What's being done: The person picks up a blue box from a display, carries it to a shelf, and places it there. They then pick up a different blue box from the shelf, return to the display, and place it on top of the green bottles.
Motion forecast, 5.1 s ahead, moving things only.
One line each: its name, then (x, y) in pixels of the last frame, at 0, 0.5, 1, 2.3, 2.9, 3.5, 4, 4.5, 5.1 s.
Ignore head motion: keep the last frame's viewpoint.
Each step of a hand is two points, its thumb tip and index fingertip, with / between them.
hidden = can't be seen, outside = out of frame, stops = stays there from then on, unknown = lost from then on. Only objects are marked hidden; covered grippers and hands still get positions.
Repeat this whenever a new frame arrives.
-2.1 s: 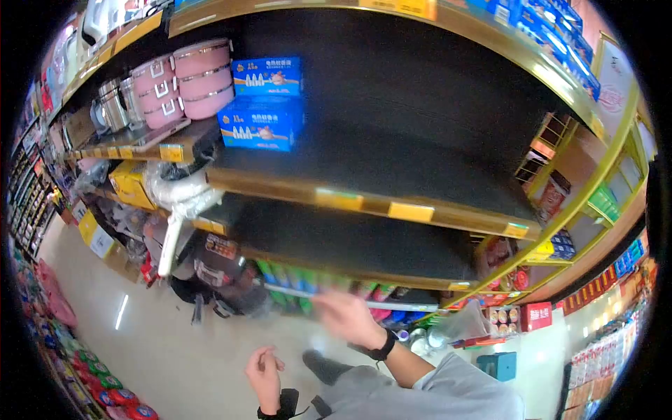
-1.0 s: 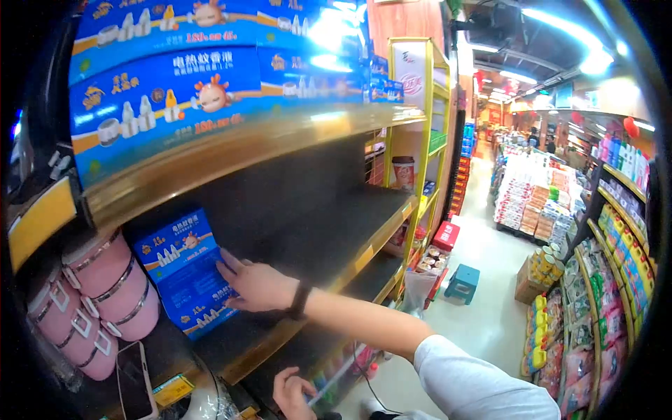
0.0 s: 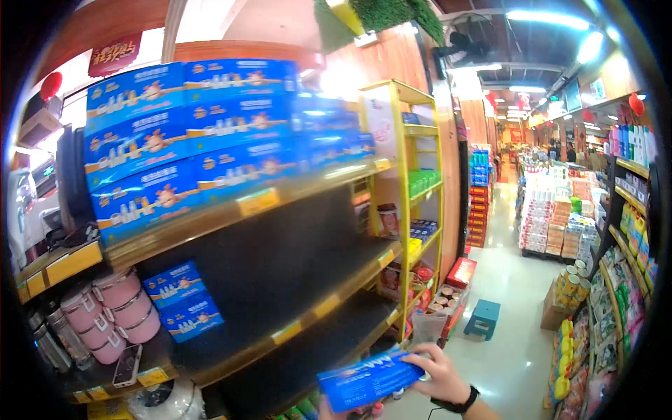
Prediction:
blue mosquito repellent box: (370, 380) (503, 387) (526, 354) (552, 264) (558, 244) (544, 235) (539, 218) (543, 215) (532, 202)
left hand: (343, 398)/(355, 397) (481, 381)/(482, 389) (502, 348)/(506, 359) (539, 258)/(541, 268) (547, 240)/(548, 249) (531, 235)/(534, 239) (528, 219)/(532, 225) (535, 211)/(537, 217) (522, 202)/(524, 207)
right hand: (411, 381)/(406, 358) (526, 392)/(534, 372) (546, 355)/(553, 341) (567, 258)/(569, 249) (567, 236)/(570, 231) (554, 226)/(555, 222) (548, 208)/(548, 204) (551, 208)/(551, 204) (536, 196)/(537, 193)

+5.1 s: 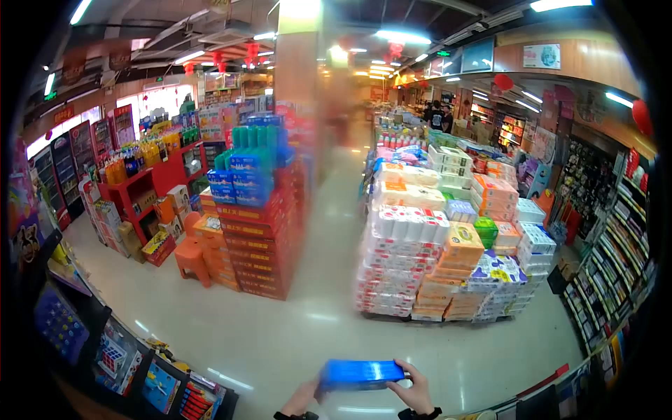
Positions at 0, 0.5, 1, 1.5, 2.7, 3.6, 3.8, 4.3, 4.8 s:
blue mosquito repellent box: (363, 374) (317, 323) (313, 245) (327, 219) (325, 164) (316, 138) (308, 141) (296, 145) (287, 140)
left hand: (316, 376)/(328, 390) (284, 333)/(293, 334) (293, 253)/(298, 260) (306, 221)/(310, 227) (308, 166)/(315, 169) (306, 141)/(311, 142) (298, 145)/(304, 146) (291, 147)/(295, 148) (283, 141)/(284, 143)
right hand: (385, 385)/(395, 362) (338, 323)/(344, 305) (332, 248)/(336, 236) (339, 222)/(345, 215) (334, 165)/(337, 161) (328, 143)/(329, 139) (318, 145)/(318, 141) (304, 146)/(302, 144) (294, 141)/(291, 137)

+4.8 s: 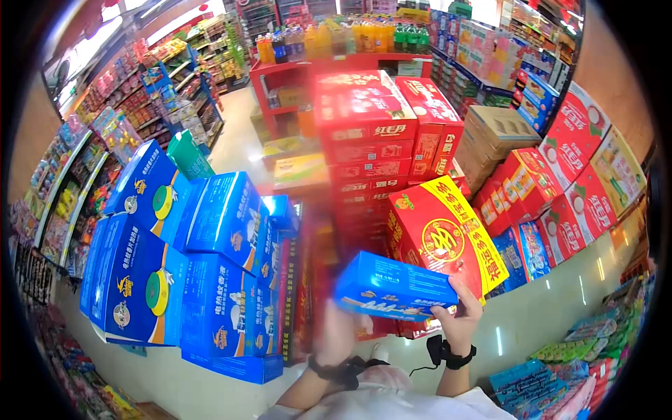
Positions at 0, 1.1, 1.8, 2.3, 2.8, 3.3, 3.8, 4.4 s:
blue mosquito repellent box: (395, 288) (284, 183) (234, 182) (235, 181) (261, 186) (261, 186) hidden hidden
left hand: (328, 298)/(363, 292) (288, 214)/(298, 223) (285, 223)/(295, 213) (289, 225)/(300, 217) (372, 278)/(380, 275) (358, 368)/(360, 361) (276, 408)/(276, 400) (159, 417)/(163, 415)
right hand: (431, 310)/(448, 282) (311, 195)/(326, 164) (268, 182)/(271, 161) (270, 182)/(271, 157) (378, 252)/(376, 244) (360, 372)/(356, 369) outside (158, 404)/(158, 404)

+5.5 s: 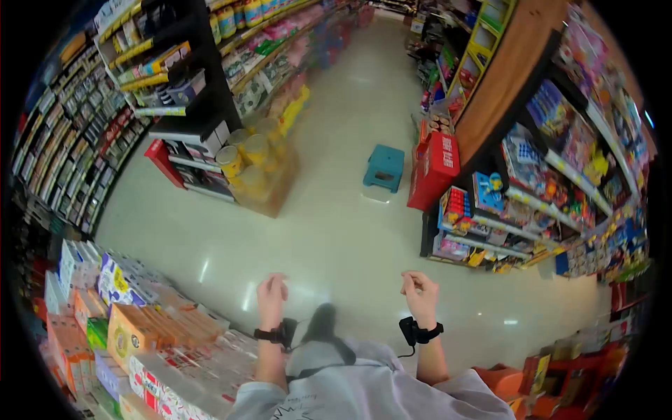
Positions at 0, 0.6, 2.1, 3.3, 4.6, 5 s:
left hand: (279, 277)/(287, 279) (281, 159)/(286, 164) (346, 34)/(347, 37) (395, 13)/(395, 15) (443, 7)/(443, 8) (458, 8)/(460, 11)
right hand: (408, 275)/(405, 276) (376, 162)/(375, 162) (384, 43)/(384, 45) (416, 17)/(417, 18) (450, 13)/(452, 12) (460, 7)/(463, 9)

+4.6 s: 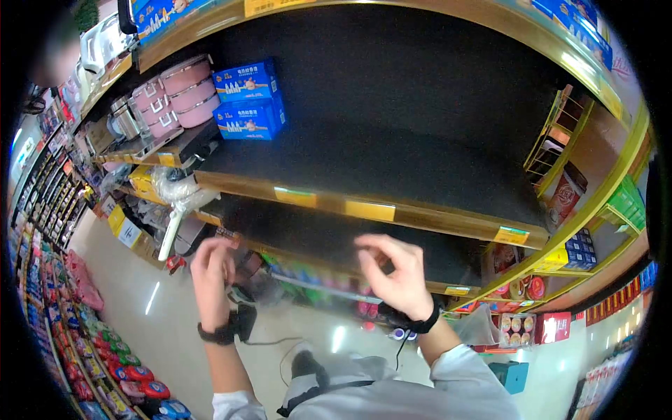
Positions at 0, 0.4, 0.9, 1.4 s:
left hand: (221, 244)/(231, 247) (210, 135)/(216, 134) (222, 134)/(229, 134) (217, 130)/(223, 136)
right hand: (366, 254)/(360, 242) (243, 125)/(260, 118) (243, 127)/(266, 99) (253, 121)/(271, 102)

